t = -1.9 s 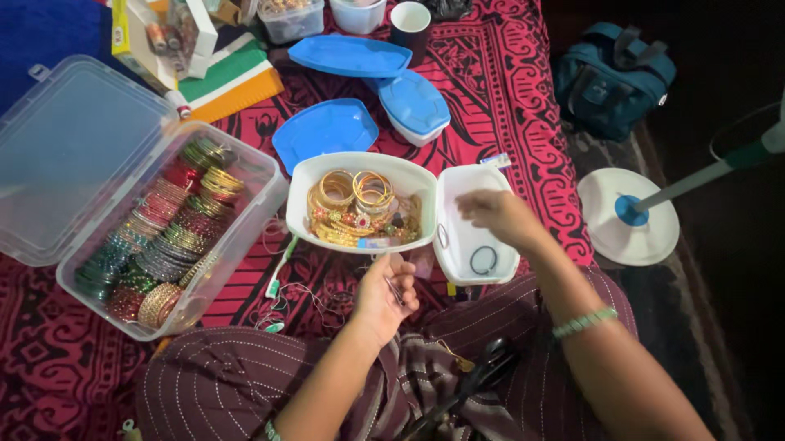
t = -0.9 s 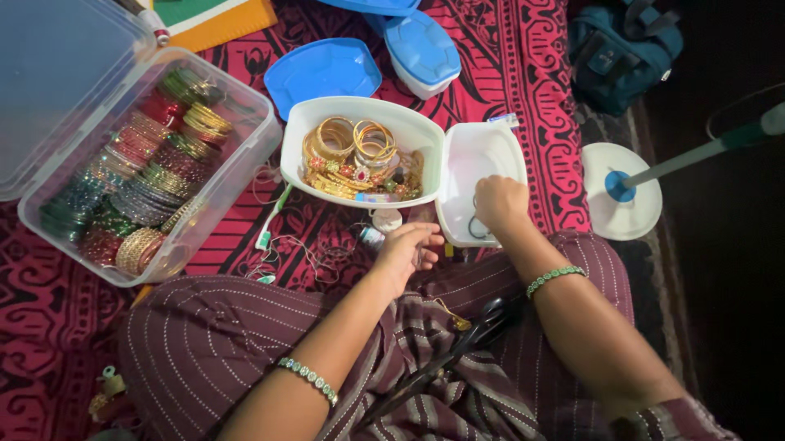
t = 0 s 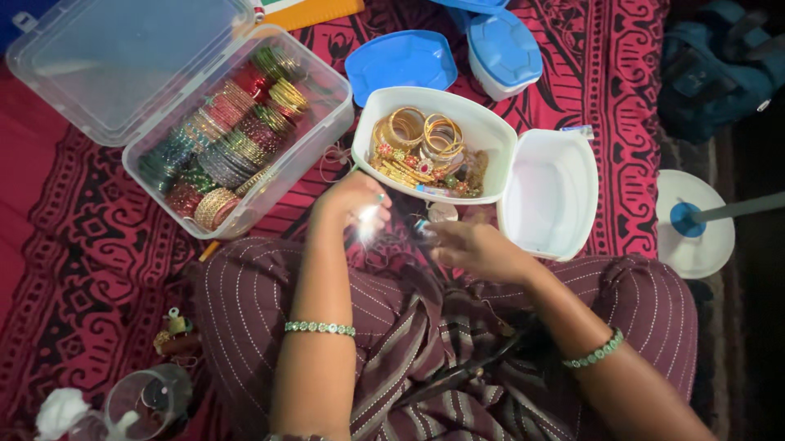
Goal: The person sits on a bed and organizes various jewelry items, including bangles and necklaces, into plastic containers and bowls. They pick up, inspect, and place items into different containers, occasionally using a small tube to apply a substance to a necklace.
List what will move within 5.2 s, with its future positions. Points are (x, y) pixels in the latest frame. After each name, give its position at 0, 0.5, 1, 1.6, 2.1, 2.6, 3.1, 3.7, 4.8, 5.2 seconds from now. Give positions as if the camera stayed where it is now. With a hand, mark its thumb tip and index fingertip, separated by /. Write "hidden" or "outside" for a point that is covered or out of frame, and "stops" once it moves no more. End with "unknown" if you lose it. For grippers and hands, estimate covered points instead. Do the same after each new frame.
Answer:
empty white plastic tub: (548, 194) (538, 188) outside (425, 79) (256, 39) (288, 38) (343, 64) (341, 58) (341, 54) (343, 63)
blue lid with torn sticker: (401, 64) (401, 64) (401, 64) (401, 64) (400, 57) outside (393, 63) (416, 56) (410, 54) (395, 78)
small white and orange tube: (367, 223) hidden hidden hidden (346, 209) stops
left hand: (380, 200)/(383, 204) (348, 190)/(342, 194) (359, 194)/(341, 188) (401, 140)/(370, 85) (241, 93)/(270, 88) (273, 67)/(266, 76) (359, 74)/(293, 63) (367, 84)/(295, 52) (400, 98)/(312, 49) (353, 75)/(302, 31)
right hand: (446, 253)/(441, 230) (563, 207)/(564, 200) outside (487, 106)/(490, 75) (433, 100)/(431, 96) outside (486, 56)/(481, 43) (498, 64)/(483, 49) (484, 68)/(481, 56) (492, 86)/(495, 72)

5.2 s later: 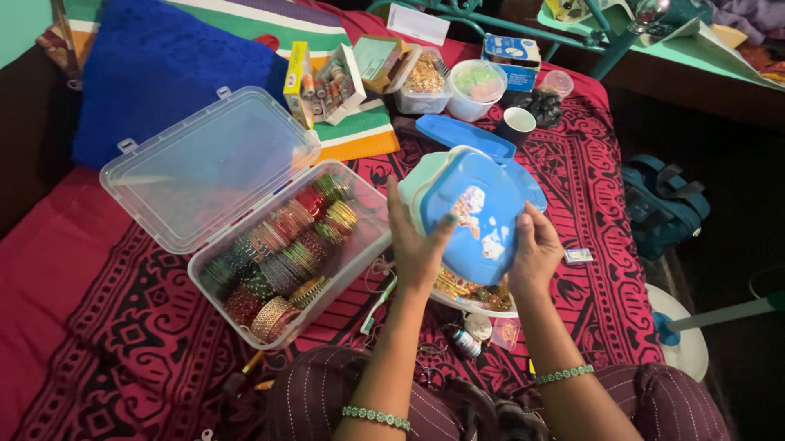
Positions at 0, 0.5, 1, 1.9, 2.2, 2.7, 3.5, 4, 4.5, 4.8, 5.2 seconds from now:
empty white plastic tub: (451, 208) (463, 223) (457, 219) (333, 209) (338, 208) (445, 220) (596, 221) (571, 232) (582, 241) (592, 246) (600, 207)
blue lid with torn sticker: (475, 217) (472, 219) (463, 208) (330, 195) (337, 196) (446, 211) (613, 215) (579, 226) (584, 238) (591, 252) (598, 212)
white tub of gold jewelry: (473, 292) (473, 292) (473, 292) (463, 273) (469, 267) (513, 244) (503, 225) (515, 222) stops
small white tub with blue lid: (529, 187) (529, 187) (529, 187) (529, 187) (529, 187) (529, 187) (529, 187) (503, 188) (580, 154) (611, 199) (653, 179)
left hand: (452, 216)/(394, 179) (424, 232)/(403, 201) (418, 222)/(389, 211) (312, 229)/(298, 241) (314, 226)/(302, 241) (390, 211)/(391, 203) (468, 235)/(450, 219) (481, 175)/(464, 177) (545, 143)/(536, 149) (581, 188)/(558, 199) (583, 215)/(561, 212)
right hand: (525, 219)/(524, 209) (551, 243)/(514, 221) (567, 235)/(522, 224) (518, 291)/(505, 295) (522, 292)/(512, 287) (575, 252)/(538, 276) (637, 242)/(616, 241) (611, 249)/(591, 250) (617, 252)/(607, 246) (638, 249)/(622, 240) (664, 224)/(629, 211)

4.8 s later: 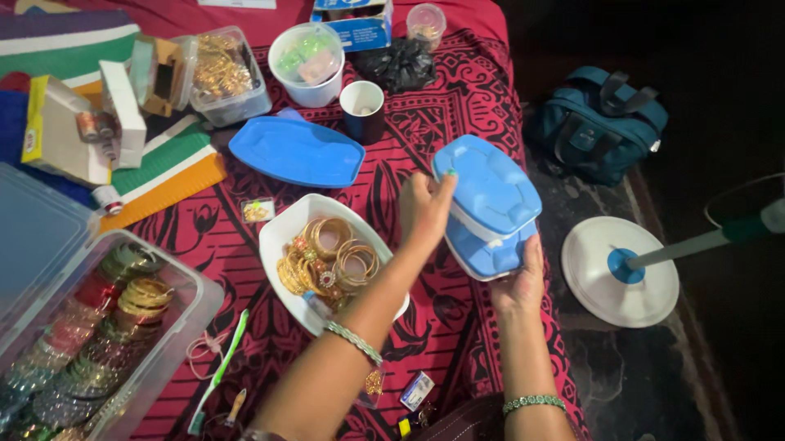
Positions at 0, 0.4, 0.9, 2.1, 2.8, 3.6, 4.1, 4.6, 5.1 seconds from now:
empty white plastic tub: (488, 238) (462, 209) (130, 361) outside stops
blue lid with torn sticker: (488, 245) (464, 213) (142, 352) outside stops
white tub of gold jewelry: (329, 263) (329, 263) (329, 263) (358, 246) (343, 267) stops
small white tub with blue lid: (486, 187) (510, 170) outside outside stops
clear hinged box of bangles: (98, 343) (98, 343) (98, 343) (98, 343) (111, 339) (133, 326) (114, 333) (70, 370) (64, 363)
left hand: (454, 174)/(435, 188) (431, 235)/(429, 215) (108, 413)/(93, 379) outside outside outside outside (137, 365)/(102, 327) (175, 382)/(166, 331)
right hand: (538, 237)/(526, 220) (532, 232)/(500, 209) (355, 354)/(347, 319) (353, 310)/(363, 299) (206, 276)/(215, 253) (334, 317)/(333, 301) (354, 363)/(354, 340) (201, 337)/(207, 298) (162, 285)/(174, 250)

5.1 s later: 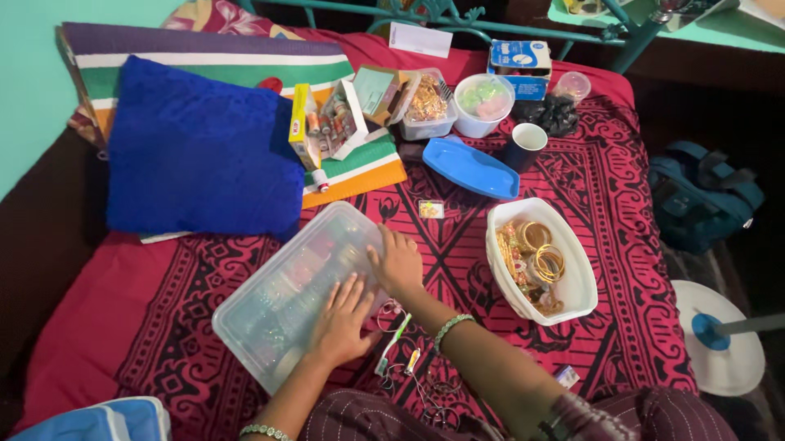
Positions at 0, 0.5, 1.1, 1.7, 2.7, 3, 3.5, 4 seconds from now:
clear hinged box of bangles: (307, 294) (308, 296) (306, 299) (307, 290) (306, 286) (316, 282) (314, 295) (323, 306)
left hand: (372, 331)/(370, 288) (372, 320)/(373, 285) (374, 313)/(376, 280) (287, 372)/(258, 345) (267, 359)/(248, 347) (269, 340)/(280, 334) (256, 354)/(251, 354) (447, 386)/(448, 359)
right hand: (371, 252)/(383, 226) (391, 266)/(386, 231) (396, 284)/(385, 262) (417, 303)/(414, 281) (414, 263)/(418, 249) (408, 258)/(404, 246) outside/(548, 437) outside

